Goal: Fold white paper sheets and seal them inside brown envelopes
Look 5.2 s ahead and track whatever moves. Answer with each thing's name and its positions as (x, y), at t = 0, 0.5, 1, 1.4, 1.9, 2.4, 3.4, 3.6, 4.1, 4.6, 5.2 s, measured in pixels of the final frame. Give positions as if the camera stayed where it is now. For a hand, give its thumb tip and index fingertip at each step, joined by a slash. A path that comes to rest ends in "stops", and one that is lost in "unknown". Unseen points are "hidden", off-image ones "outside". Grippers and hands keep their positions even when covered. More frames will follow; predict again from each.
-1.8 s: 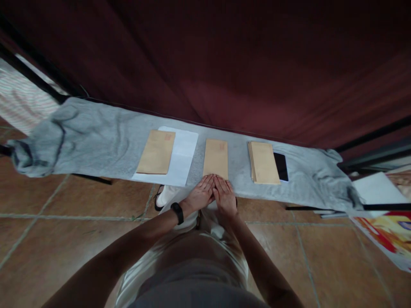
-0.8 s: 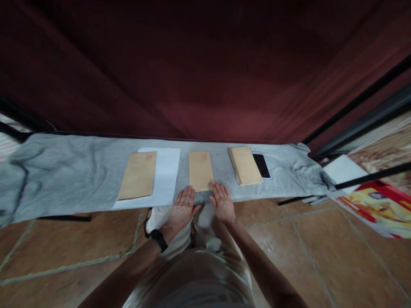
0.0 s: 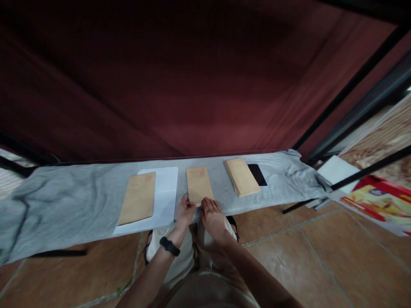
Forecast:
brown envelope: (200, 186) (210, 176) (201, 183) stops
right hand: (203, 211)/(201, 201) (214, 190)/(211, 196) (211, 200)/(206, 200) (205, 211)/(203, 198) (204, 210)/(203, 196) (204, 210)/(203, 197) (208, 212)/(204, 200) (209, 212)/(206, 201) (214, 211)/(210, 201) (205, 214)/(202, 202) (215, 204)/(213, 198)

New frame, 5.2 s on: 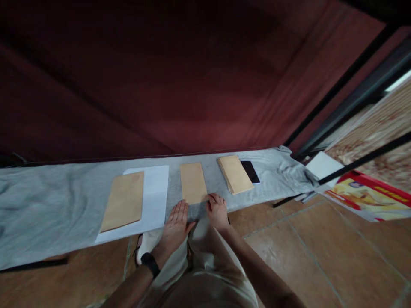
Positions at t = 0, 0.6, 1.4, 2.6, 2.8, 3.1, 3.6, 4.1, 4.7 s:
brown envelope: (193, 183) (213, 178) (236, 173) stops
white paper sheet: (148, 201) (148, 201) (148, 201) (148, 201) (148, 201) (148, 201) (187, 188) stops
left hand: (193, 222)/(188, 205) (194, 217)/(191, 201) (194, 219)/(191, 204) (124, 206)/(104, 203) (123, 209)/(102, 205) (112, 211)/(103, 204) (104, 211)/(100, 204) (164, 203)/(159, 194) (170, 201)/(166, 191)

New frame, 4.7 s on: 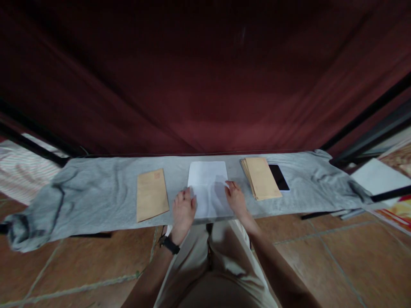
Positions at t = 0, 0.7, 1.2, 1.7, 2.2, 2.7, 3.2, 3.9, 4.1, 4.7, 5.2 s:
left hand: (194, 198)/(190, 188) (202, 183)/(197, 174) (208, 170)/(203, 163) (205, 189)/(203, 179) (205, 189)/(203, 179) (207, 202)/(207, 192) (210, 216)/(209, 201) (211, 209)/(215, 200) (210, 212)/(214, 202) (206, 208)/(213, 197) (210, 189)/(211, 181)
right hand: (227, 188)/(224, 182) (218, 188)/(221, 178) (219, 188)/(221, 177) (211, 179)/(210, 171) (218, 180)/(220, 172) (210, 199)/(209, 189) (222, 197)/(224, 187) (216, 190)/(214, 181) (211, 194)/(209, 187) (213, 192)/(211, 185) (213, 197)/(211, 187)

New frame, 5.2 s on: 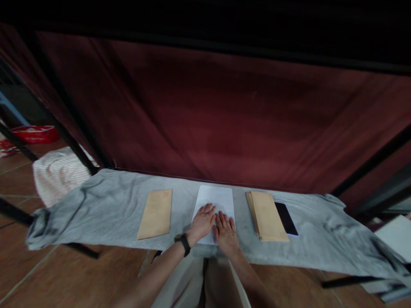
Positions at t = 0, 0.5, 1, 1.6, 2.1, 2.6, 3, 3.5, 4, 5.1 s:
left hand: (214, 218)/(216, 209) (207, 206)/(204, 197) (212, 230)/(211, 217) (209, 231)/(212, 217) (211, 236)/(211, 221) (211, 236)/(211, 220) (210, 236)/(211, 221) (214, 220)/(213, 208) (212, 243)/(215, 227) (203, 242)/(212, 233)
right hand: (216, 227)/(216, 216) (213, 229)/(216, 215) (217, 227)/(217, 215) (211, 224)/(211, 215) (220, 222)/(221, 211) (221, 199)/(221, 190) (213, 225)/(213, 214) (218, 237)/(217, 224) (217, 239)/(215, 225) (228, 245)/(227, 230)

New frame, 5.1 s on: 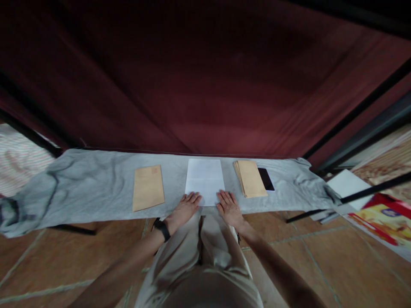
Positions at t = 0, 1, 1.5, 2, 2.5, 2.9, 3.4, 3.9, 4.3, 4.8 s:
white paper sheet: (205, 181) (204, 189) (204, 191) (204, 190) (204, 179) stops
left hand: (196, 206)/(203, 199) (179, 209)/(191, 202) (179, 207)/(191, 199) (182, 200)/(190, 195) (185, 189)/(184, 180) (185, 188)/(183, 178) (186, 188)/(185, 181) (205, 179)/(203, 173) (201, 181)/(200, 173) (199, 181)/(197, 173)
right hand: (218, 205)/(216, 195) (226, 208)/(217, 204) (232, 208)/(219, 201) (225, 199)/(219, 195) (223, 187)/(221, 185) (224, 188)/(223, 180) (203, 181)/(203, 173) (204, 185)/(203, 176) (209, 180)/(209, 173) (206, 176)/(207, 170)

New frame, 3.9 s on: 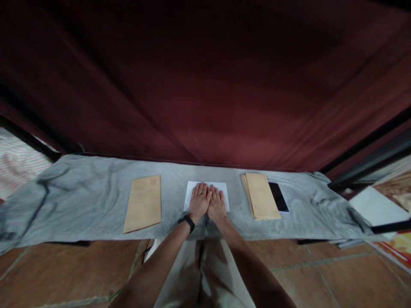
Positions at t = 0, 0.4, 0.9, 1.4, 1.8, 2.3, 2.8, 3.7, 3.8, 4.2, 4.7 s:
left hand: (208, 194)/(206, 186) (204, 195)/(204, 186) (202, 195)/(200, 185) (202, 195)/(197, 185) (206, 196)/(200, 186) (202, 200)/(198, 189) (203, 203)/(199, 191) (203, 201)/(200, 190) (207, 200)/(204, 189) (208, 196)/(204, 186) (195, 208)/(194, 196)
right hand: (208, 200)/(206, 189) (213, 195)/(214, 186) (210, 191)/(211, 183) (216, 195)/(218, 186) (220, 197)/(222, 187) (221, 196)/(224, 187) (209, 201)/(210, 190) (224, 205)/(227, 194) (224, 205)/(226, 194) (223, 205)/(226, 194) (218, 187)/(217, 181)

